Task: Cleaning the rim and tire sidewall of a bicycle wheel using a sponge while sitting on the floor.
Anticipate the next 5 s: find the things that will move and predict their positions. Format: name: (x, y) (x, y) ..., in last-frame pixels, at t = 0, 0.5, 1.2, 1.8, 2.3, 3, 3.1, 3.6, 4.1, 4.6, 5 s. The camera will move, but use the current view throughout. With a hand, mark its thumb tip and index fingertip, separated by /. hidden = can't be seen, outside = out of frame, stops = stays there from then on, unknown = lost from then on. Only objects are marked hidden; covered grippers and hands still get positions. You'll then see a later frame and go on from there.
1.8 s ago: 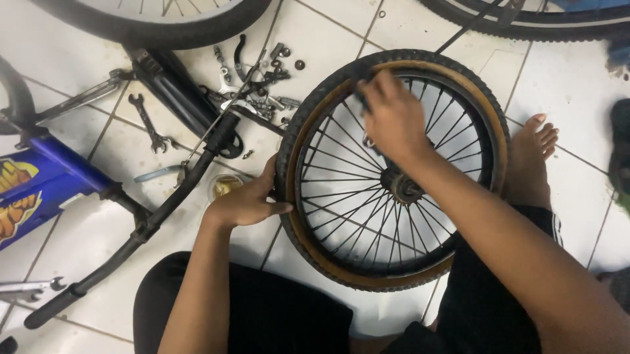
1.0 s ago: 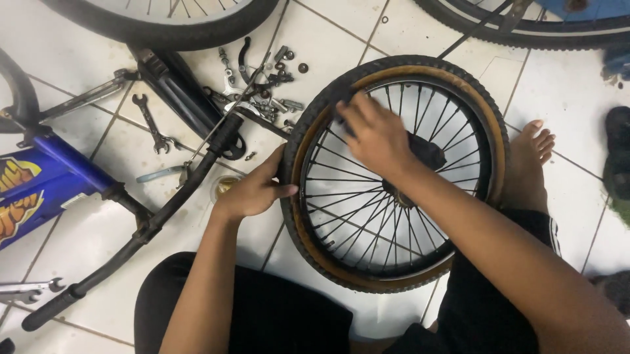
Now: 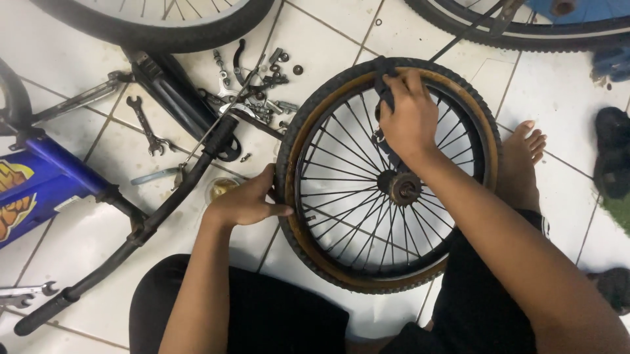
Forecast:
small bicycle wheel with tan sidewall: (389, 175) (389, 176) (386, 177) (386, 176) (387, 179) (387, 182) (387, 179) (376, 179) (376, 181) (374, 175) (380, 177)
dark cleaning rag: (387, 100) (366, 101) (392, 102) (397, 106) (356, 125) (377, 120) (372, 119) (368, 94) (355, 150) (353, 148) (358, 129)
left hand: (287, 210)/(280, 177) (295, 206)/(285, 158) (291, 201)/(282, 155) (287, 201)/(278, 151) (285, 200)/(271, 148) (279, 192)/(276, 138) (287, 185)/(274, 137) (294, 181)/(280, 130) (293, 174)/(280, 128) (289, 180)/(275, 125) (281, 198)/(272, 139)
right hand: (388, 101)/(387, 80) (367, 112)/(359, 91) (394, 105)/(393, 83) (398, 99)/(401, 75) (352, 131)/(346, 112) (375, 120)/(374, 97) (369, 124)/(366, 104) (377, 110)/(362, 87) (323, 159)/(303, 145) (323, 161)/(297, 151) (335, 133)/(320, 112)

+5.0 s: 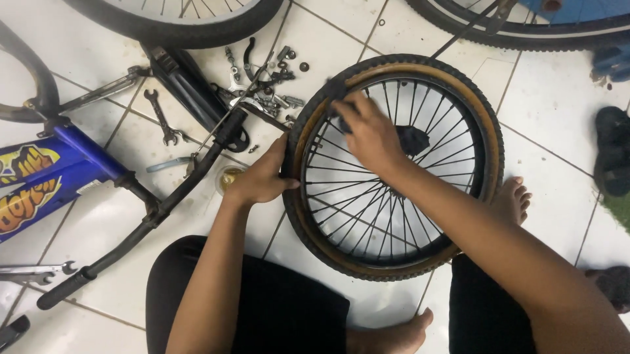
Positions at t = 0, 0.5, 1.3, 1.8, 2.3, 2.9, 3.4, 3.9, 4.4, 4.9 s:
dark cleaning rag: (372, 122) (374, 106) (372, 150) (375, 137) (378, 136) (372, 145) (378, 142) (377, 144) (379, 122) (375, 103)
left hand: (297, 187)/(289, 132) (299, 181)/(289, 129) (297, 193)/(287, 133) (298, 185)/(288, 133) (300, 191)/(295, 148) (296, 184)/(292, 142) (302, 190)/(297, 133) (298, 193)/(295, 149) (297, 197)/(295, 146) (302, 185)/(296, 131)
right hand: (349, 126)/(335, 105) (363, 118)/(357, 90) (330, 161)/(308, 146) (330, 139)/(313, 126) (336, 135)/(322, 120) (331, 151)/(312, 140) (335, 149)/(320, 140) (334, 147)/(318, 138) (354, 120)/(342, 101) (371, 110)/(366, 88)

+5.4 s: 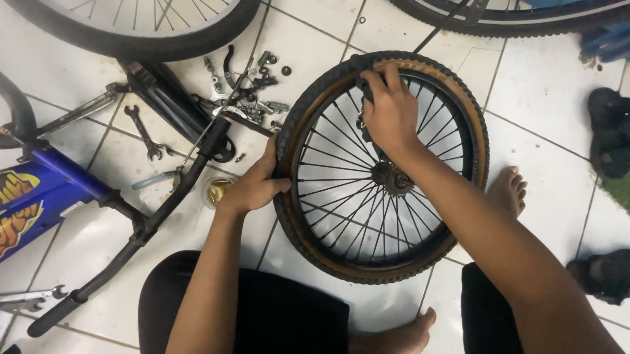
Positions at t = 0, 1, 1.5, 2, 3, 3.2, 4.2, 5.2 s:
dark cleaning rag: (368, 94) (356, 95) (358, 104) (358, 104) (362, 144) (360, 107) (363, 142) (358, 106)
left hand: (288, 190)/(281, 131) (287, 194)/(278, 156) (291, 189)/(277, 147) (286, 173)/(275, 135) (285, 175)/(275, 133) (287, 173)/(276, 132) (289, 173)/(277, 129) (291, 176)/(284, 138)
right hand: (371, 96)/(365, 75) (358, 105)/(347, 82) (353, 111)/(343, 87) (361, 110)/(347, 89) (322, 151)/(300, 134) (353, 112)/(342, 92) (330, 145)/(309, 132) (350, 105)/(343, 96)

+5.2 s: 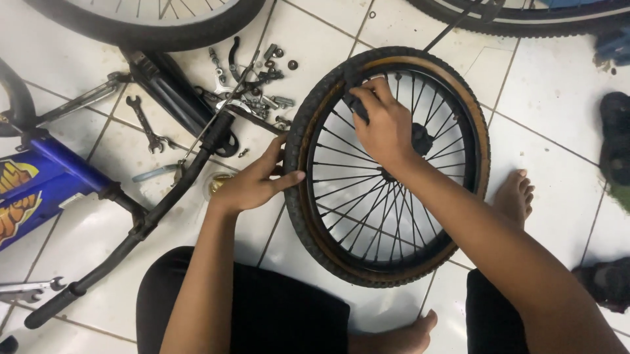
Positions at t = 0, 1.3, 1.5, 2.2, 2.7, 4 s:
dark cleaning rag: (366, 106) (364, 136) (364, 138) (363, 114) (366, 126) (369, 105)
left hand: (296, 175)/(290, 136) (298, 196)/(288, 137) (295, 191)/(286, 131) (294, 176)/(279, 128) (296, 173)/(284, 124) (291, 195)/(278, 130)
right hand: (358, 105)/(352, 95) (335, 138)/(322, 118) (337, 135)/(321, 123) (352, 117)/(343, 95) (338, 125)/(318, 113) (363, 107)/(351, 88)

